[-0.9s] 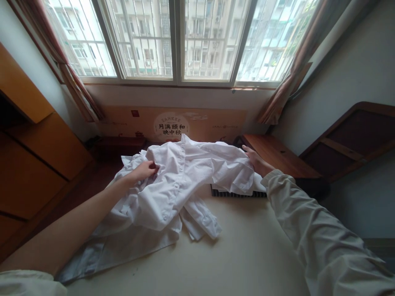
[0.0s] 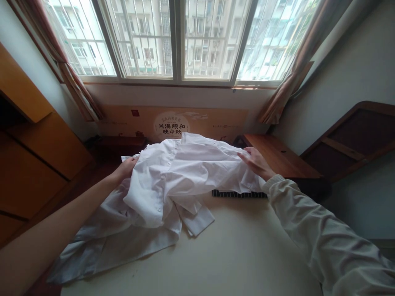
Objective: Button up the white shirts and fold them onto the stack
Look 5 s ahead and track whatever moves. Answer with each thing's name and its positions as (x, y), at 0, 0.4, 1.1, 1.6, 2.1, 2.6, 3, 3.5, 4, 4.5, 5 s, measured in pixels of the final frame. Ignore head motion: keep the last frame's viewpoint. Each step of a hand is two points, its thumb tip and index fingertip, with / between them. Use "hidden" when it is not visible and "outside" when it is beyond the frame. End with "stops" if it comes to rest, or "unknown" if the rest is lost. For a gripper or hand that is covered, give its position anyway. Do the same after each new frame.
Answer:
white button-up shirt: (184, 173) (185, 174) (183, 184) (186, 187) (185, 192) stops
left hand: (145, 161)/(140, 164) (161, 175)/(155, 169) (178, 171)/(171, 172) (182, 162)/(180, 162) (185, 164)/(183, 166) (188, 162)/(182, 161) (186, 163)/(183, 165) (185, 156)/(183, 157) (186, 156)/(184, 155) stops
right hand: (238, 154)/(242, 152) (233, 158)/(234, 159) (207, 172)/(213, 176) (188, 158)/(193, 153) (193, 155)/(195, 157) (190, 155)/(190, 157) (188, 157)/(191, 159) (188, 155)/(189, 158) (186, 156)/(188, 158) (187, 158)/(185, 158) (187, 156)/(188, 156)

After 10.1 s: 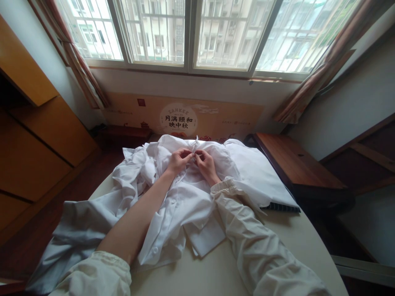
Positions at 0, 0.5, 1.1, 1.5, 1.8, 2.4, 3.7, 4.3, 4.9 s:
left hand: (195, 154)/(193, 154) (193, 155)/(191, 153) (195, 155)/(194, 153) (194, 156)/(194, 154) (193, 155)/(193, 154) (194, 155)/(191, 153) (187, 151)/(185, 150) (195, 158)/(191, 158) (197, 162)/(194, 157)

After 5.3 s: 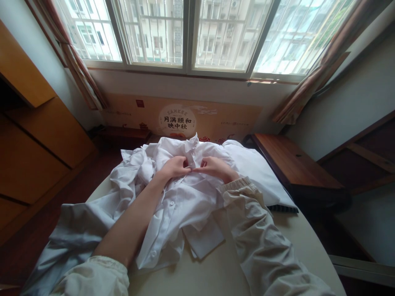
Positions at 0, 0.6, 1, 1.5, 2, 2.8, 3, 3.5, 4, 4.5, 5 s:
left hand: (191, 170)/(186, 169) (190, 164)/(188, 162) (192, 166)/(188, 166) (192, 165)/(191, 167) (192, 166)/(192, 163) (193, 162)/(193, 160) (193, 161)/(191, 158) (194, 161)/(193, 160) (192, 161)/(192, 159) stops
right hand: (194, 170)/(202, 170) (198, 151)/(198, 152) (192, 154)/(190, 154) (191, 160)/(191, 161) (189, 162)/(190, 164) (193, 158)/(193, 160) (193, 158)/(193, 159) (195, 158)/(194, 158) (196, 159)/(192, 158) (191, 157)/(192, 157) (191, 158)/(191, 157)

